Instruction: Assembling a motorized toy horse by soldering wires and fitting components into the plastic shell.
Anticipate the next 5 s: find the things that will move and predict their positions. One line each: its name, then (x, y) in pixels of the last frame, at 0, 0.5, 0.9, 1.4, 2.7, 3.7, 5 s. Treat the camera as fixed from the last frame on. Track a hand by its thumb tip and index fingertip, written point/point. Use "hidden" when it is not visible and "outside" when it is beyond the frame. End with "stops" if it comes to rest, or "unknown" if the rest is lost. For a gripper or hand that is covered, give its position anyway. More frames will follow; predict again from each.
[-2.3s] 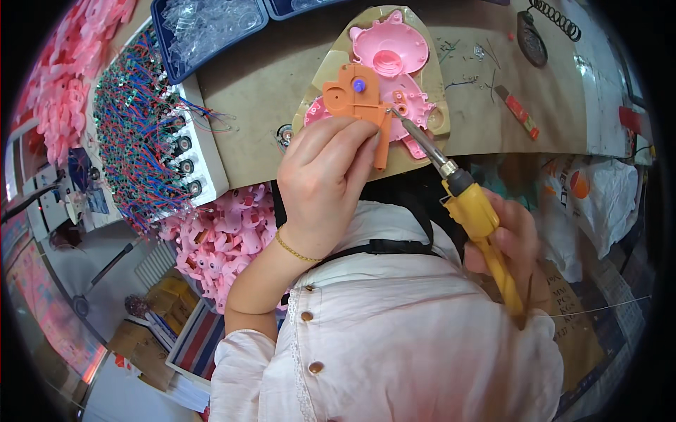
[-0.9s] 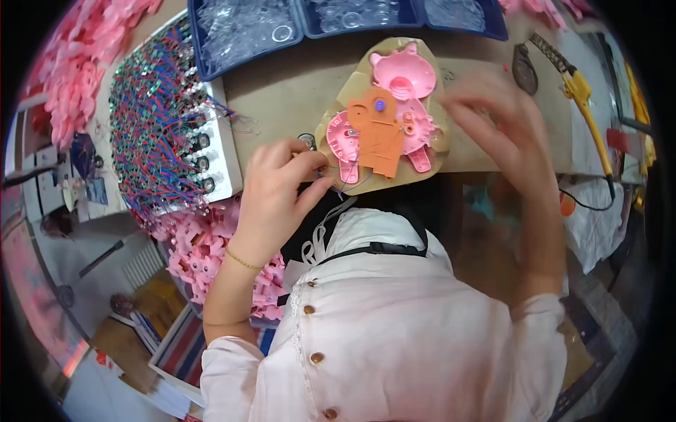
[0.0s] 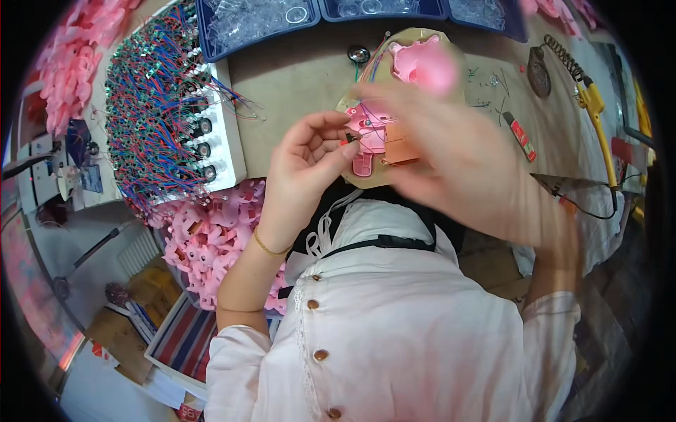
orange motor gearbox: (401, 143) (401, 143) (401, 143) (401, 143) (396, 180) (401, 173) (401, 173)
wire harness with speaker and circuit board: (361, 74) (358, 82) (355, 80) (352, 81) (366, 65) (395, 76) (407, 87)
left hand: (351, 147)/(346, 122) (350, 154)/(344, 143) (340, 160)/(338, 138) (345, 169)/(351, 135) (370, 84)/(374, 80) (390, 106)/(383, 69) (393, 101)/(389, 90)
right hand: (407, 143)/(389, 100) (383, 151)/(370, 137) (394, 150)/(381, 130) (367, 125)/(355, 103) (432, 203)/(437, 191) (442, 149)/(435, 134) (404, 120)/(403, 113)

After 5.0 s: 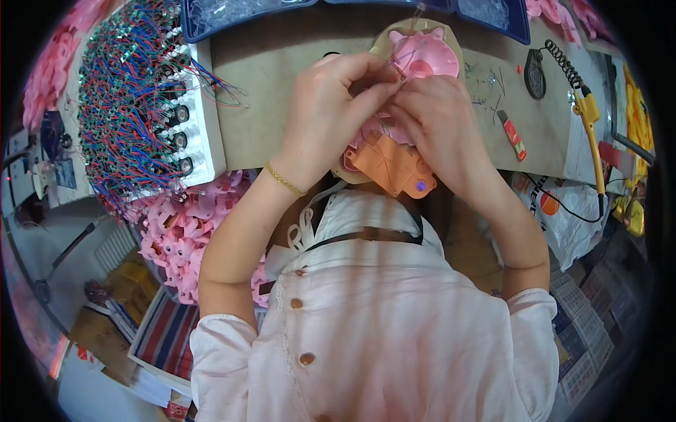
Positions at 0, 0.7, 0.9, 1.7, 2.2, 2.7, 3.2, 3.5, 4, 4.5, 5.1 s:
orange motor gearbox: (392, 166) (404, 137) (391, 125) (388, 122) (387, 123) (417, 115) (415, 113) (419, 111) (402, 114) stops
wire harness with speaker and circuit board: (401, 76) (371, 49) (349, 63) (346, 72) (346, 72) (346, 72) (346, 72) (346, 72) (346, 72) (361, 63) (369, 67)
left hand: (386, 89)/(383, 77) (381, 43)/(380, 45) (345, 59)/(347, 47) (335, 165)/(353, 135) (342, 172)/(352, 136) (387, 142)/(401, 105) (389, 136)/(407, 106) (389, 132)/(401, 102) (462, 343)/(461, 336) (351, 79)/(337, 82) (365, 97)/(370, 69)
right hand: (396, 110)/(395, 102) (425, 166)/(419, 112) (424, 144)/(403, 98) (424, 149)/(398, 94) (417, 150)/(395, 96) (434, 144)/(438, 104) (420, 127)/(433, 112) (429, 120)/(444, 104) (435, 135)/(441, 102) (388, 52)/(372, 36) (401, 67)/(378, 49)

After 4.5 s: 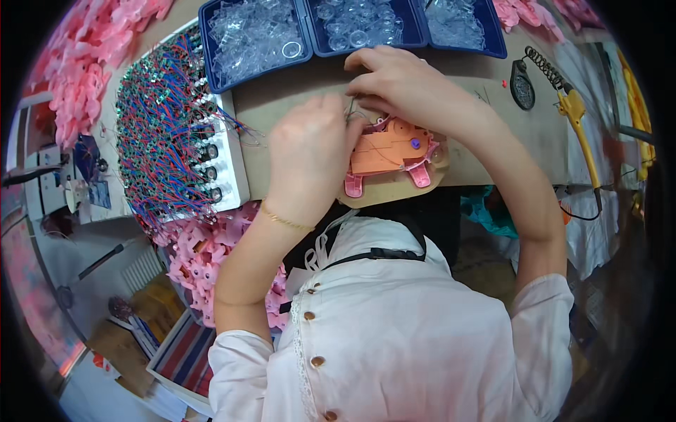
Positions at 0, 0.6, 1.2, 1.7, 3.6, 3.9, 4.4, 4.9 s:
wire harness with speaker and circuit board: (352, 105) (361, 107) (368, 108) (361, 121) (388, 125) stops
left hand: (344, 120)/(333, 124) (358, 134)/(359, 109) (363, 125)/(364, 106) (357, 141)/(360, 126) (366, 148)/(370, 136) (367, 144)/(367, 132) stops
right hand: (374, 93)/(359, 80) (388, 103)/(367, 91) (404, 110)/(405, 101) (344, 101)/(347, 81) (406, 104)/(406, 93) stops

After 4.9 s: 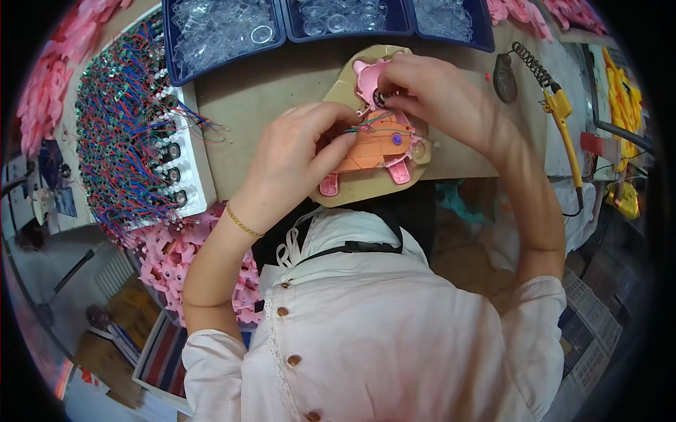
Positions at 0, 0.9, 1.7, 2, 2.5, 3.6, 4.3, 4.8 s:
left hand: (349, 137)/(347, 122) (336, 130)/(333, 120) (341, 146)/(352, 133) (340, 150)/(351, 137) (346, 146)/(354, 133) (340, 129)/(336, 119) (343, 170)/(355, 145) (342, 173)/(355, 145)
right hand: (392, 99)/(387, 85) (399, 97)/(399, 91) (392, 100)/(374, 78) (397, 97)/(386, 82) (397, 103)/(398, 94) (387, 162)/(385, 150) (422, 153)/(421, 130) (421, 165)/(416, 165)

